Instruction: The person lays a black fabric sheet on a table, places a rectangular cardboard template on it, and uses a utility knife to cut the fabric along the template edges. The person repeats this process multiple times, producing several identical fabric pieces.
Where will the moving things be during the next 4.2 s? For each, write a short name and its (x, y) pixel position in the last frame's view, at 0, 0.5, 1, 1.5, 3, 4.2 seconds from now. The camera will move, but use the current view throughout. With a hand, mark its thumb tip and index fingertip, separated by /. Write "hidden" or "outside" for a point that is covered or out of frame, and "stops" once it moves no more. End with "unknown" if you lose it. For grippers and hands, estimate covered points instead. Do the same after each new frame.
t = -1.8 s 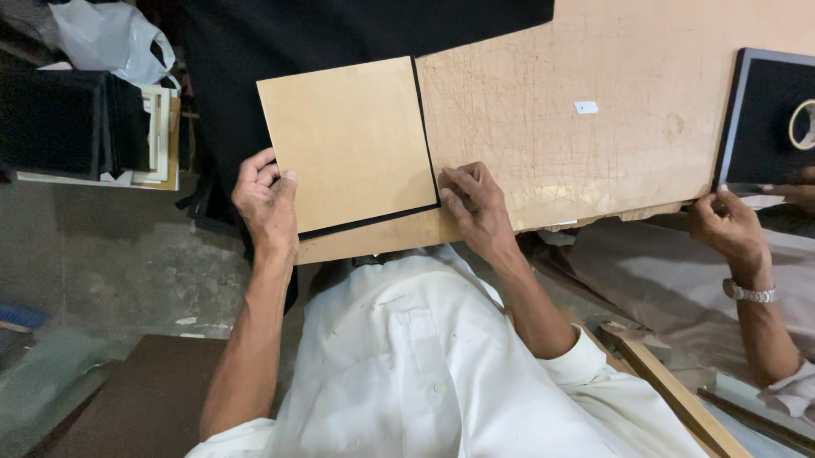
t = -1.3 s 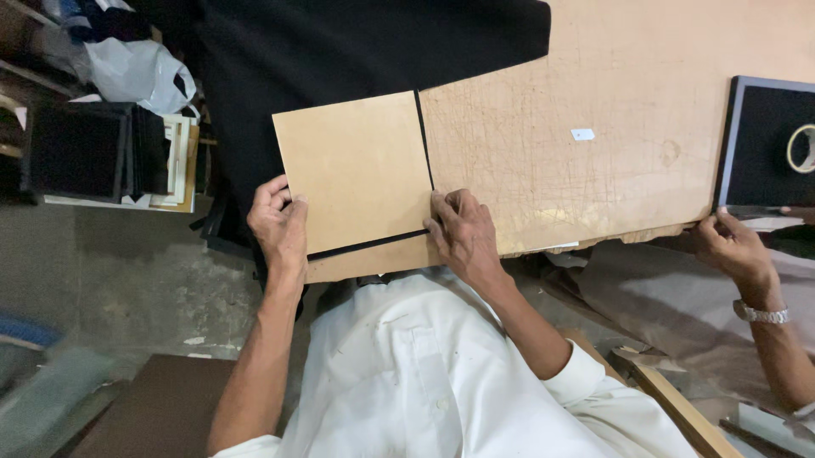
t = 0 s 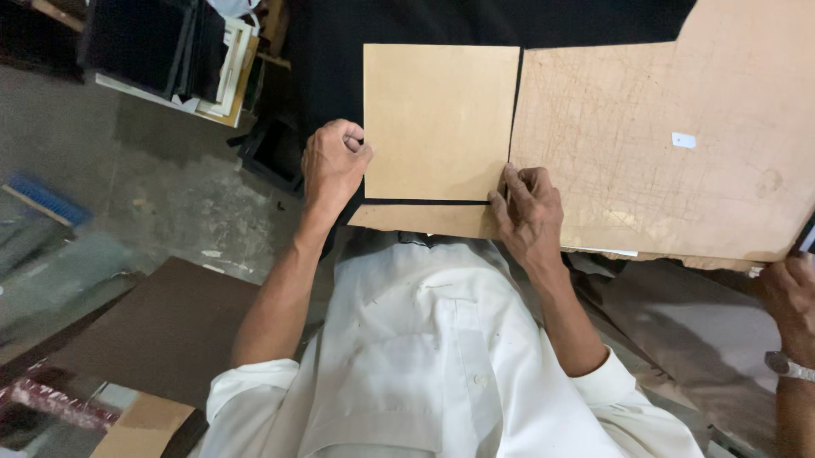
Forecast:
small metal cutting blade: (684, 140) (684, 140) (678, 147) (680, 151) (374, 39) (397, 45)
left hand: (368, 147)/(359, 140) (457, 158)/(459, 90) (471, 191)/(483, 92) (474, 191)/(477, 83) (474, 186)/(467, 76) (477, 189)/(461, 78)
right hand: (493, 193)/(505, 165) (681, 148)/(684, 129) (682, 151)/(685, 144) (693, 140)/(708, 116) (387, 35)/(380, 29) (411, 45)/(410, 46)

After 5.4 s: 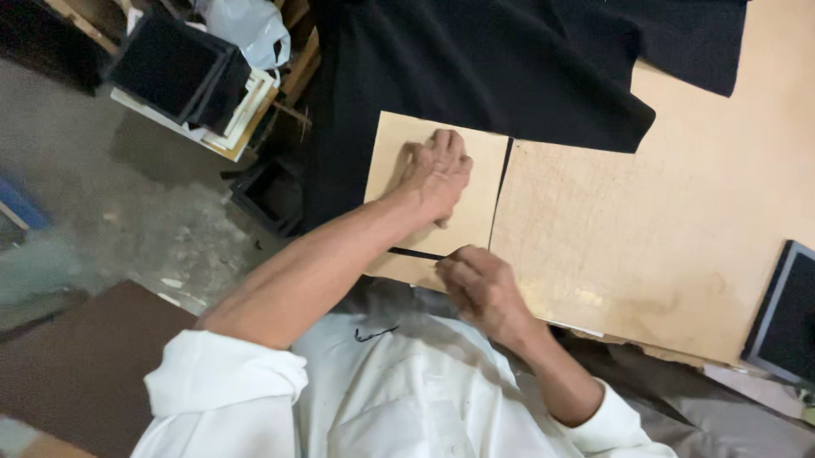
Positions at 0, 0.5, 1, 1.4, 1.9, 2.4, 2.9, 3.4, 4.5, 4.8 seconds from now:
square tan cardboard template: (436, 188) (436, 188) (436, 188) (436, 188) (436, 188) (436, 188) (436, 188) (435, 189) (541, 271) (536, 271)
small metal cutting blade: (441, 265) (401, 123) (404, 122) (403, 122) (392, 187) (470, 319) (546, 231) stops
square black fabric piece: hidden hidden hidden hidden hidden hidden (430, 261) (430, 261) (489, 174) (491, 185)
left hand: (440, 222)/(460, 156) (472, 198)/(499, 162) (488, 198)/(500, 173) (501, 193)/(507, 173) (461, 190)/(497, 163) (450, 220)/(483, 170) (382, 150)/(374, 129) (419, 215)/(396, 182) (460, 202)/(443, 172) (486, 195)/(528, 156)
right hand: (456, 282)/(447, 270) (394, 134)/(397, 128) (399, 135)/(402, 131) (401, 132)/(401, 134) (390, 205)/(391, 197) (463, 330)/(470, 326) (554, 232)/(573, 222) (476, 229)/(508, 206) (596, 294)/(606, 281) (585, 301)/(593, 286)

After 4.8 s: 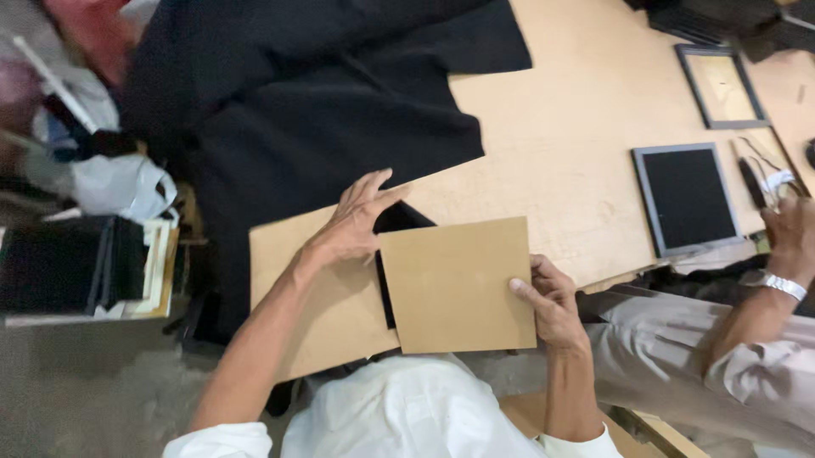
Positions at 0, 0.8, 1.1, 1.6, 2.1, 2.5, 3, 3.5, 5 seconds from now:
square tan cardboard template: (458, 285) (539, 285) (535, 307) (433, 267) (427, 262) stops
large black fabric sheet: (312, 102) (312, 102) (312, 102) (312, 102) (319, 86) (322, 86) (323, 61) outside (312, 40)
square black fabric piece: (396, 224) outside hidden hidden hidden hidden hidden hidden hidden
left hand: (390, 240)/(404, 193) outside (520, 100)/(541, 74) (175, 263)/(139, 249) (243, 284)/(225, 281) (219, 297)/(218, 296) (165, 252)/(156, 240) outside (304, 292)/(301, 287)
right hand: (514, 284)/(514, 268) (699, 159)/(697, 145) (591, 318)/(587, 305) (482, 243)/(479, 236) (501, 154)/(513, 146) (463, 148)/(485, 149) (489, 62)/(504, 68) outside outside

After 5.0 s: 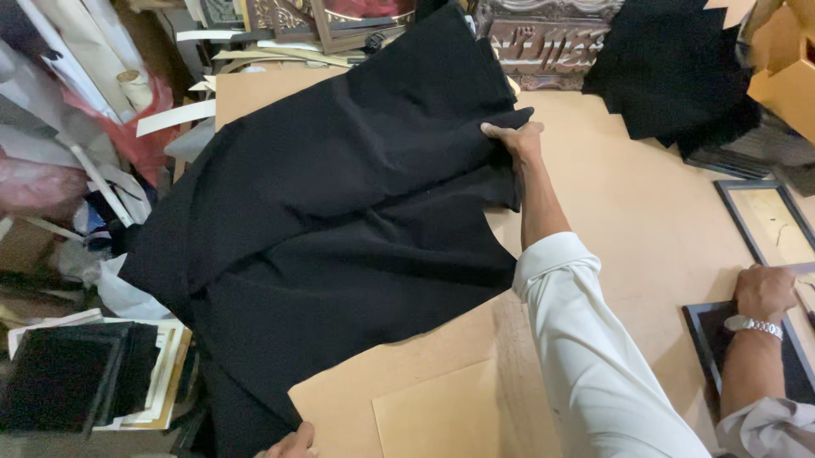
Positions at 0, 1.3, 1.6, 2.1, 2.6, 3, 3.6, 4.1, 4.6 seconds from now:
square tan cardboard template: (439, 417) (439, 417) (439, 417) outside outside outside (425, 354) (426, 361) (425, 362)
large black fabric sheet: (344, 210) (343, 261) (364, 312) (350, 382) stops
left hand: (315, 438)/(311, 427) outside outside outside outside outside (367, 386)/(366, 355) stops

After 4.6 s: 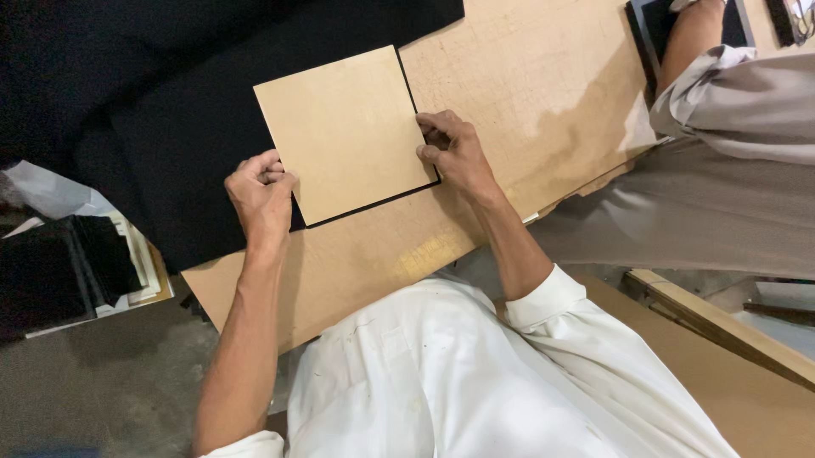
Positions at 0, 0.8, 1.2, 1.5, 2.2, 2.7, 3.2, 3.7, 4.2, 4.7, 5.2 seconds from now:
large black fabric sheet: (178, 70) (178, 70) (178, 70) (178, 70) (178, 70) outside outside (161, 88) stops
left hand: (291, 175)/(285, 153) (284, 169)/(281, 150) (287, 170)/(277, 152) (287, 171)/(280, 157) (382, 161)/(371, 126) (364, 164)/(356, 133) (364, 159)/(355, 131) (364, 154)/(360, 130) (227, 246)/(208, 236) (398, 219)/(375, 173) (400, 194)/(392, 172)
right hand: (421, 151)/(415, 121) (419, 152)/(415, 123) (421, 152)/(417, 121) (421, 151)/(419, 122) (465, 61)/(478, 42) outside (302, 1)/outside (420, 72)/(425, 43) (399, 172)/(409, 134) (454, 176)/(459, 155) (445, 185)/(447, 155)

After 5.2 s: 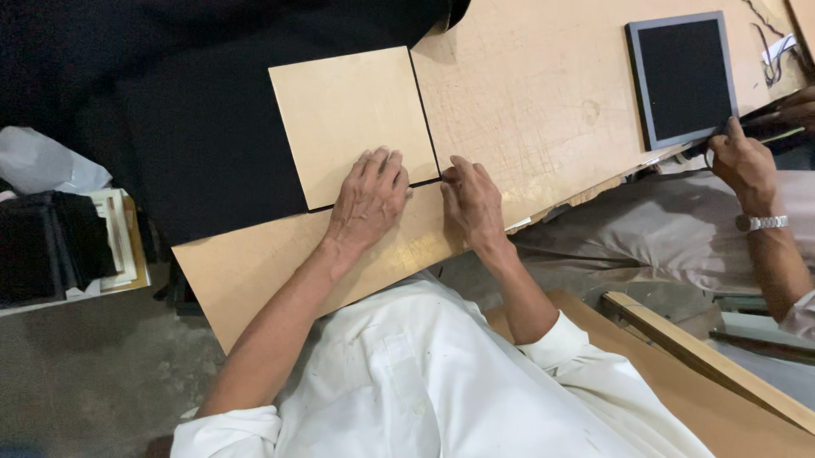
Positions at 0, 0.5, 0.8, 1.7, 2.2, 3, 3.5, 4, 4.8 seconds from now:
square tan cardboard template: (355, 127) (355, 126) (355, 124) (342, 104) (351, 134) stops
small metal cutting blade: hidden hidden hidden (409, 175) (521, 185) (444, 63) (266, 64) (265, 71) (276, 76)
left hand: (404, 191)/(399, 169) (408, 193)/(400, 171) (415, 196)/(401, 163) (392, 136)/(389, 123) (361, 215)/(339, 172) (394, 181)/(350, 94) (392, 184)/(342, 87) (382, 172)/(348, 94) (388, 181)/(354, 103)
right hand: (448, 187)/(453, 157) (444, 181)/(447, 155) (448, 176)/(447, 162) (427, 185)/(423, 169) (517, 191)/(526, 166) (442, 83)/(442, 71) (281, 62)/(271, 56) (282, 70)/(267, 64) (292, 68)/(293, 70)

